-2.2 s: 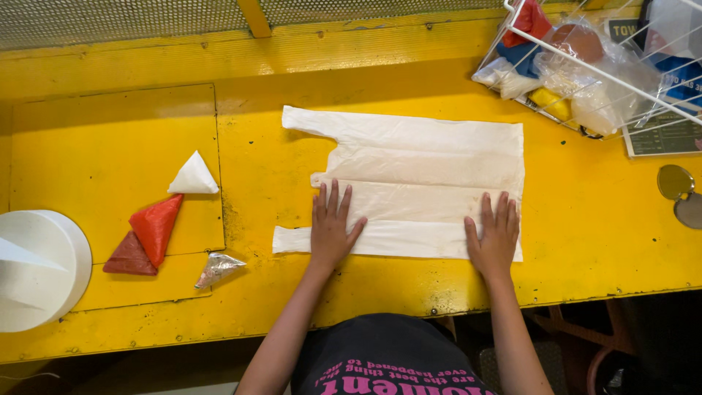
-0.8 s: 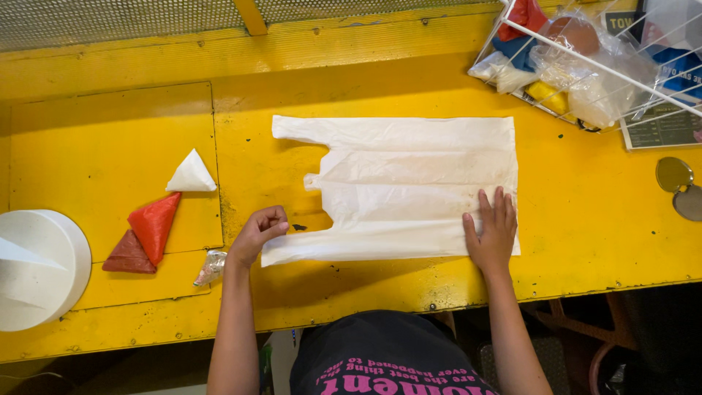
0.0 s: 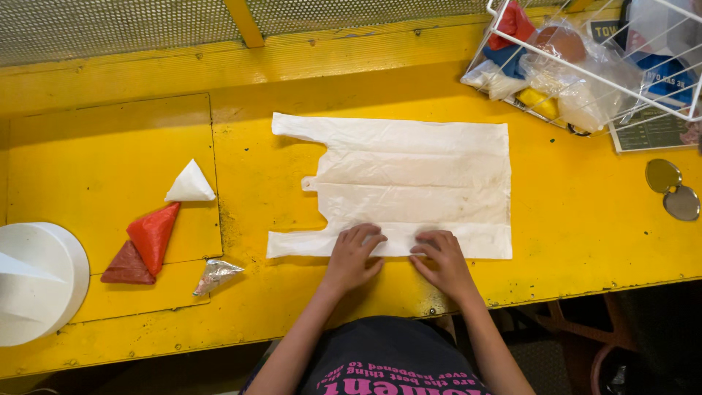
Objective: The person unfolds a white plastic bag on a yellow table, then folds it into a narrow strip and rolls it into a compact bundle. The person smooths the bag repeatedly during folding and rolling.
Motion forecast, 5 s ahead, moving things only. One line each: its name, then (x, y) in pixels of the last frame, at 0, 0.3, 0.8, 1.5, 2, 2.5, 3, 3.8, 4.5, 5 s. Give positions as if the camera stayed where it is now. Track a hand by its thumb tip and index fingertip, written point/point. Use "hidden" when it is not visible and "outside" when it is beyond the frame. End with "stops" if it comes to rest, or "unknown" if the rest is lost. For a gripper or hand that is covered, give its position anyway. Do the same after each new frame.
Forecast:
left hand: (382, 261)/(384, 239) (367, 245)/(370, 241) (352, 226)/(343, 228) (346, 214)/(332, 205) (338, 202)/(333, 182) (386, 221)/(386, 191) stops
right hand: (414, 258)/(415, 248) (422, 259)/(424, 245) (456, 242)/(461, 241) (485, 225)/(491, 230) (490, 217)/(499, 220) (492, 215)/(505, 214) (379, 240)/(392, 206) (393, 238)/(406, 204) (414, 233)/(421, 203) (425, 230)/(435, 201)

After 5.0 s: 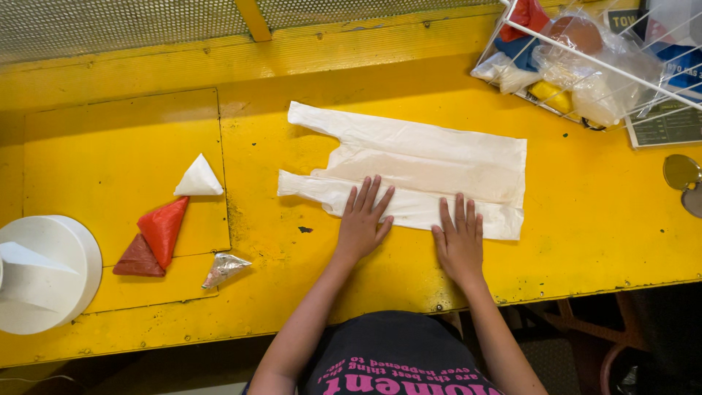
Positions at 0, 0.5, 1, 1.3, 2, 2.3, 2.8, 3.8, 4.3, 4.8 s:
white plastic bag: (416, 177) (416, 177) (416, 177) (416, 178) (413, 176) (414, 178) (413, 179) (403, 193) (398, 196) (395, 197)
left hand: (392, 216)/(392, 185) (393, 216)/(392, 185) (393, 217)/(393, 186) (394, 217)/(393, 186) (394, 222)/(393, 189) (400, 226)/(398, 192) (359, 216)/(338, 177) (378, 255)/(379, 227) (369, 226)/(365, 223) (352, 205)/(342, 201)
right hand: (433, 226)/(443, 197) (445, 225)/(457, 198) (456, 223)/(471, 196) (457, 224)/(478, 197) (426, 217)/(456, 185) (404, 218)/(415, 188) (404, 220)/(416, 189) (431, 249)/(433, 231) (444, 247)/(444, 225) (481, 216)/(494, 203)

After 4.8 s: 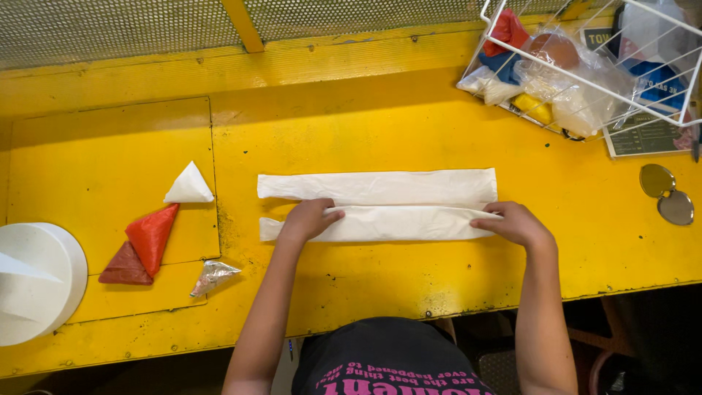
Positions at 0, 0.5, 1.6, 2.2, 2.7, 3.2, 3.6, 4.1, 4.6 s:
left hand: (343, 213)/(333, 209) (348, 212)/(342, 198) (382, 240)/(369, 202) (378, 235)/(364, 201) (380, 238)/(356, 196) (361, 225)/(348, 212) (361, 232)/(348, 196) (351, 221)/(336, 191) (370, 251)/(368, 218)
right hand: (470, 223)/(483, 211) (480, 206)/(493, 205) (397, 229)/(413, 198) (442, 218)/(469, 191) (455, 212)/(483, 186) (454, 212)/(482, 186) (452, 213)/(481, 186) (453, 212)/(476, 185) (429, 243)/(434, 223)

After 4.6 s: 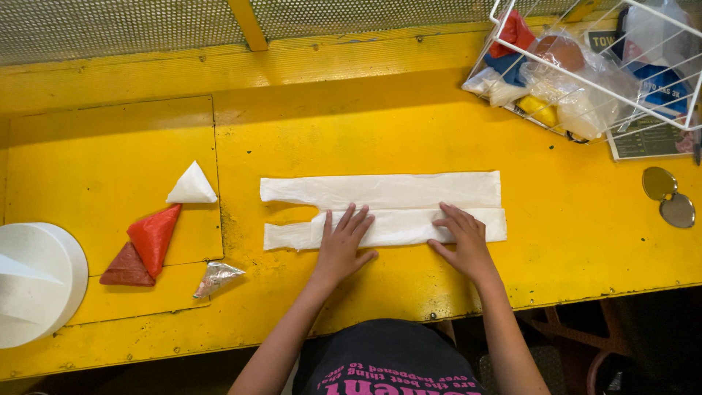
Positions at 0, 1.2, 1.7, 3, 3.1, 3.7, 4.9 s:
left hand: (372, 252)/(370, 219) (341, 206)/(332, 197) (386, 233)/(388, 205) (369, 219)/(344, 181) (367, 218)/(340, 180) (348, 207)/(309, 172) (387, 234)/(382, 201)
right hand: (430, 244)/(436, 223) (480, 205)/(487, 203) (407, 232)/(415, 204) (432, 211)/(454, 183) (435, 210)/(458, 182) (449, 207)/(476, 182) (446, 206)/(471, 184)

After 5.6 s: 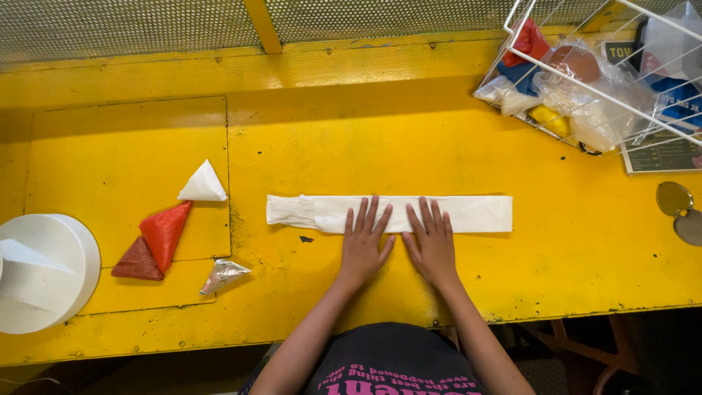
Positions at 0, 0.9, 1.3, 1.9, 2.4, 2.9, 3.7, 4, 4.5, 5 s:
white plastic bag: (392, 214) (356, 202) (349, 192) (361, 173) (360, 183) (361, 172) (366, 162) (366, 164) (372, 160) (389, 149)
left hand: (393, 237)/(389, 205) (423, 257)/(416, 230) (407, 269)/(405, 231) (371, 229)/(371, 217) (328, 181)/(304, 171) (403, 270)/(409, 247) (409, 246)/(402, 242) (408, 245)/(402, 242) (397, 247)/(412, 238) (402, 250)/(408, 239)
right hand: (403, 235)/(409, 206) (445, 246)/(460, 245) (433, 260)/(438, 262) (407, 288)/(397, 279) (410, 300)/(403, 292) (430, 272)/(424, 260) (425, 251)/(435, 252) (430, 247)/(437, 249) (429, 255)/(420, 242) (430, 241)/(433, 241)

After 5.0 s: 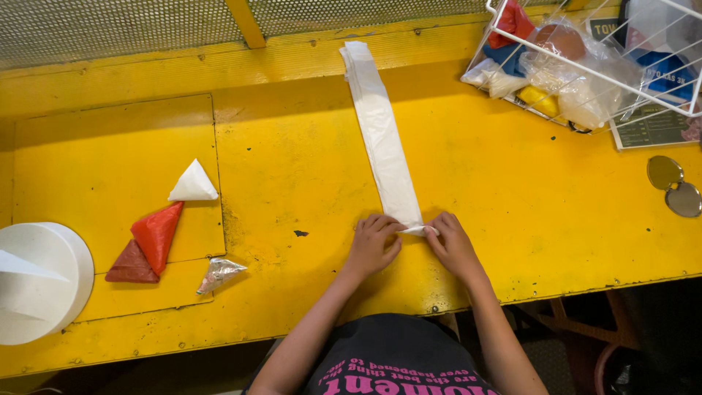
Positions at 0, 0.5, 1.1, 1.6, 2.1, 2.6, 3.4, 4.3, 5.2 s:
white plastic bag: (381, 140) (381, 142) (382, 143) (381, 143) (382, 143) (382, 143) (392, 146) (397, 143) (386, 150)
left hand: (399, 241)/(404, 229) (405, 237)/(405, 233) (410, 238)/(408, 233) (407, 240)/(401, 232) (410, 243)/(409, 238) (408, 235)/(410, 231) (408, 238)/(407, 235) (399, 235)/(397, 222) (417, 202)/(406, 166)
right hand: (426, 230)/(430, 230) (426, 225)/(429, 230) (426, 230)/(428, 232) (426, 229)/(427, 233) (425, 230)/(427, 232) (424, 230)/(426, 232) (419, 254)/(421, 244) (415, 240)/(421, 236) (409, 236)/(414, 236)

